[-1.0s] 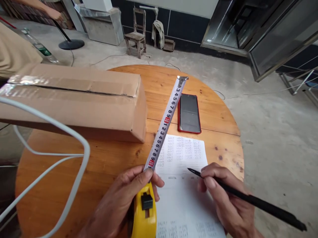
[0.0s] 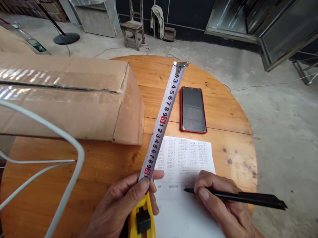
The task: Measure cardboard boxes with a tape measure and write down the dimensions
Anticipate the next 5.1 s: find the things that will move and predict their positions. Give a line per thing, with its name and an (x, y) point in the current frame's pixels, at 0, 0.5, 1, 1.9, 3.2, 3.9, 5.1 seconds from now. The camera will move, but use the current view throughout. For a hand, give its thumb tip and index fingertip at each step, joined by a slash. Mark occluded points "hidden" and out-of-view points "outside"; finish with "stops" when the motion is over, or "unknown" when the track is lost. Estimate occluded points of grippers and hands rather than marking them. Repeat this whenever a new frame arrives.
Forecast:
yellow tape measure: (142, 219) (141, 222) (142, 225) outside outside stops
black pen: (236, 197) (231, 225) (234, 215) (238, 200) (222, 195) (225, 192) (222, 193)
left hand: (150, 177)/(156, 174) (147, 182)/(154, 176) (151, 180)/(160, 184) (173, 184)/(177, 207) (166, 180)/(169, 197) (167, 179)/(170, 202) (167, 181)/(171, 199)
right hand: (200, 189)/(200, 201) (200, 207)/(190, 209) unknown

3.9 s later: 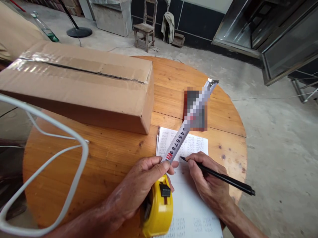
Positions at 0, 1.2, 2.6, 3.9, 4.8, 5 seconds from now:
left hand: (171, 160)/(172, 178) (171, 161)/(173, 176) (172, 161)/(173, 175) (172, 162)/(178, 172) (173, 162)/(174, 181) (172, 161)/(175, 181)

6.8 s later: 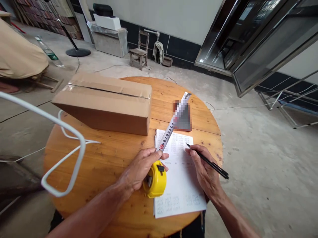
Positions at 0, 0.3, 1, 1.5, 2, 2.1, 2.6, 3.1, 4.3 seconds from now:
black pen: (208, 161) (215, 182) (207, 177) (205, 177) (203, 177) (204, 177) (200, 175) (189, 174) (196, 190)
left hand: (164, 150)/(169, 156) (163, 150)/(167, 155) (166, 155)/(167, 160) (169, 156)/(170, 161) stops
right hand: (193, 153)/(190, 150) (201, 170)/(197, 163) (195, 166)/(192, 160) (193, 166)/(190, 160) (194, 167)/(190, 160) (193, 167)/(189, 161) (190, 167)/(188, 160) (185, 171)/(184, 157) (190, 184)/(190, 168)

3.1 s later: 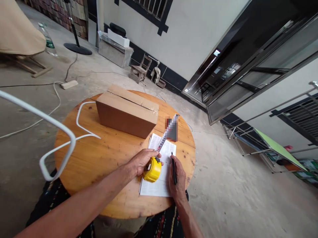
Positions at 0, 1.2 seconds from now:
black pen: (174, 169) (177, 181)
right hand: (172, 167)/(172, 157) (173, 177)/(174, 165)

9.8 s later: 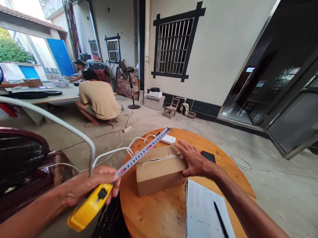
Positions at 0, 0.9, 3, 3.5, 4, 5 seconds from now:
yellow tape measure: (91, 206) (134, 223) hidden hidden outside outside
black pen: (221, 219) (221, 219) (221, 219) (221, 219) (221, 219) outside
taped cardboard box: (161, 169) (158, 156) (164, 150) (165, 145) (163, 143) (163, 143)
left hand: (115, 165)/(118, 167) (141, 197)/(142, 209) unknown
right hand: (183, 177)/(174, 144) (173, 144)/(170, 143) (167, 156)/(165, 145) (170, 150)/(165, 141) (244, 232)/(230, 223) outside

